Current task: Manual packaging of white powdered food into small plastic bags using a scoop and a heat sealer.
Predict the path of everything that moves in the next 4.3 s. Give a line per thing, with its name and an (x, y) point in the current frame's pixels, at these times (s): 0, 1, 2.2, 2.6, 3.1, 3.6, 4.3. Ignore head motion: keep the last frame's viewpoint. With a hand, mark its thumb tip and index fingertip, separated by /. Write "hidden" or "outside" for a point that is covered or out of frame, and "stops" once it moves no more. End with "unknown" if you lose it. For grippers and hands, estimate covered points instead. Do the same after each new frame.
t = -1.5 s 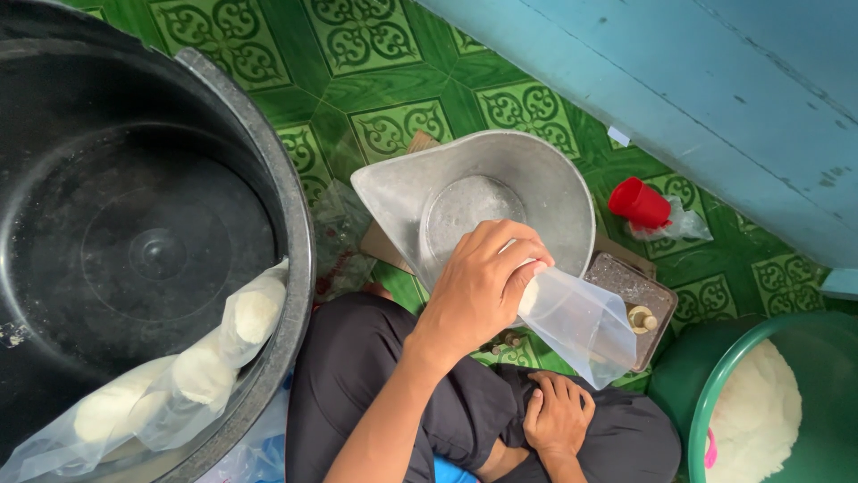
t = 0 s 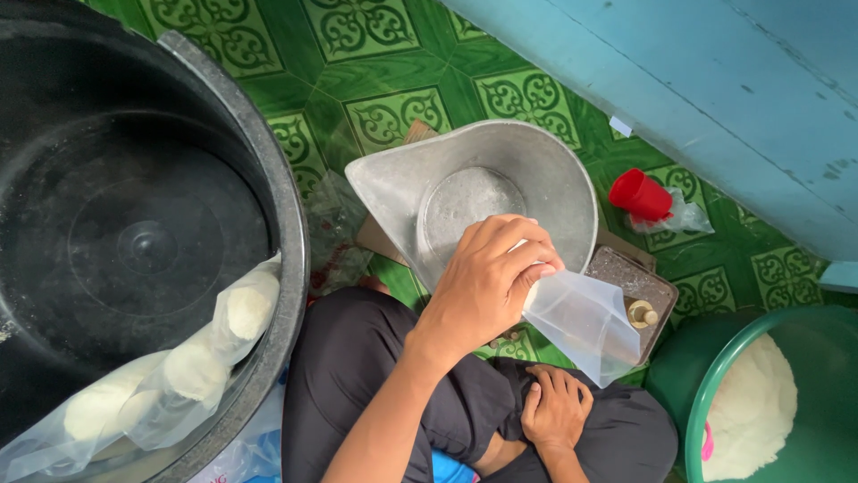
small clear plastic bag of white powder: (574, 314) (571, 313) (534, 250) (534, 250) (534, 250) (534, 250) (543, 257)
left hand: (549, 269)/(552, 270) (553, 272)/(555, 264) outside (546, 471)/(540, 456) (566, 467)/outside (651, 377)/(624, 342) (585, 320)/(593, 262)
right hand: (536, 385)/(533, 369) (536, 386)/(532, 369) (536, 382)/(538, 372) (550, 387)/(546, 381) (557, 397)/(564, 397) (642, 336)/(672, 331) (628, 271)/(633, 263)

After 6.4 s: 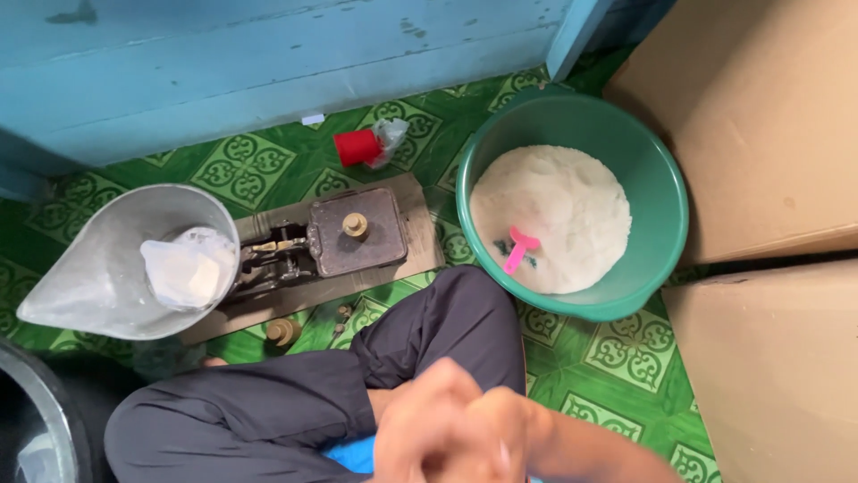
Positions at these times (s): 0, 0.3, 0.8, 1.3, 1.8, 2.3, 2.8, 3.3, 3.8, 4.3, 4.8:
pink plastic spoon: (519, 248) (519, 248) (519, 248) (533, 247) (564, 237) (570, 241) (582, 245) (485, 258) (246, 316) (157, 316) (82, 335)
left hand: (480, 449)/(498, 449) (477, 304)/(484, 295) (458, 289)/(445, 280) (453, 291)/(447, 274) (452, 287)/(447, 272) (454, 285)/(447, 270) (457, 302)/(451, 276) (370, 401)/(375, 351) (368, 393)/(363, 357) stops
right hand: (424, 424)/(439, 449) (483, 286)/(490, 282) (531, 260)/(522, 266) (525, 263)/(526, 271) (574, 269)/(584, 257) (579, 284)/(591, 273) (602, 293)/(618, 270) (539, 299)/(552, 267) (313, 340)/(312, 306) (225, 338)/(211, 306) (159, 341)/(125, 326)

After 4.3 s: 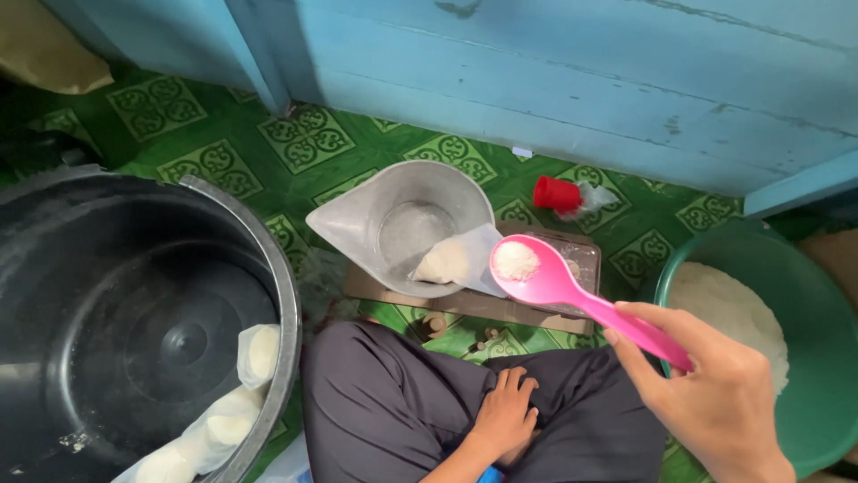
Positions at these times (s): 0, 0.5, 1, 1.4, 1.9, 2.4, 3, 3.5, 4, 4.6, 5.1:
pink plastic spoon: (576, 294) (484, 268) (492, 268) (690, 307) outside (819, 376) (774, 353) (799, 343) outside outside outside
left hand: (532, 411)/(534, 384) (532, 410)/(532, 383) (529, 407)/(532, 381) (543, 405)/(536, 380) (590, 382)/(561, 358) (582, 377)/(564, 354) (578, 377)/(562, 356) (579, 375)/(559, 359) (579, 374)/(559, 358) (577, 373)/(561, 351) (590, 378)/(573, 361)
right hand: (625, 339)/(631, 308) (567, 315)/(556, 291) (559, 307)/(550, 288) (686, 344)/(701, 314) (820, 394)/(837, 380) (763, 399)/(763, 397) (746, 393)/(732, 392) (752, 383)/(749, 376) (804, 397)/(809, 383) (830, 416)/(835, 403) (850, 425)/outside

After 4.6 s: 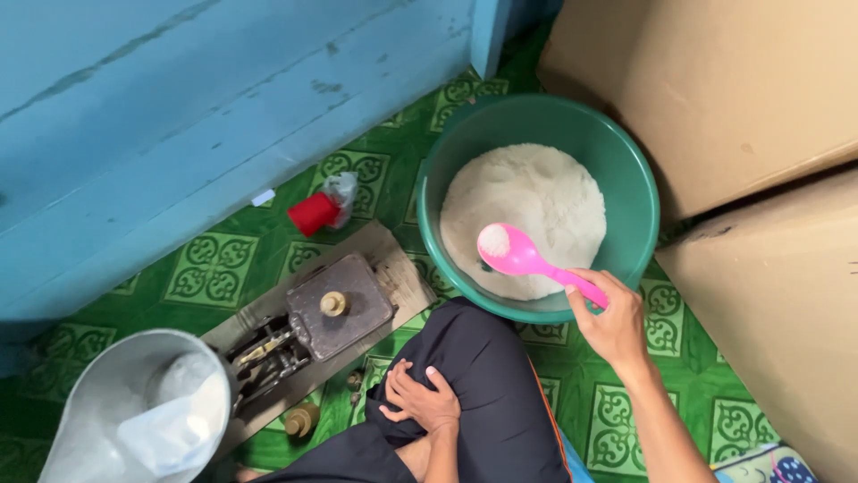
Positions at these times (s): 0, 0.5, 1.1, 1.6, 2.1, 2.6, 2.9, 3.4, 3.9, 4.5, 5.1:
pink plastic spoon: (536, 264) (462, 325) (271, 453) (194, 453) (159, 480) (147, 476) (146, 470) (142, 472) (157, 467) (431, 330) (518, 280)
left hand: (433, 371)/(409, 363) (442, 368)/(421, 364) (420, 436)/(403, 403) (419, 441)/(401, 407) (419, 442)/(400, 407) (416, 443)/(398, 406) (416, 441)/(396, 406) (416, 437)/(398, 401) (421, 427)/(401, 396) (431, 391)/(405, 378) (424, 393)/(401, 374)
right hand: (572, 291)/(572, 273) (516, 348)/(506, 320) (325, 468)/(306, 438) (247, 465)/(215, 445) (204, 478)/(170, 469) (161, 479)/(167, 445) (156, 475)/(173, 442) (154, 480)/(173, 442) (190, 467)/(198, 430) (477, 349)/(476, 325) (546, 292)/(549, 281)

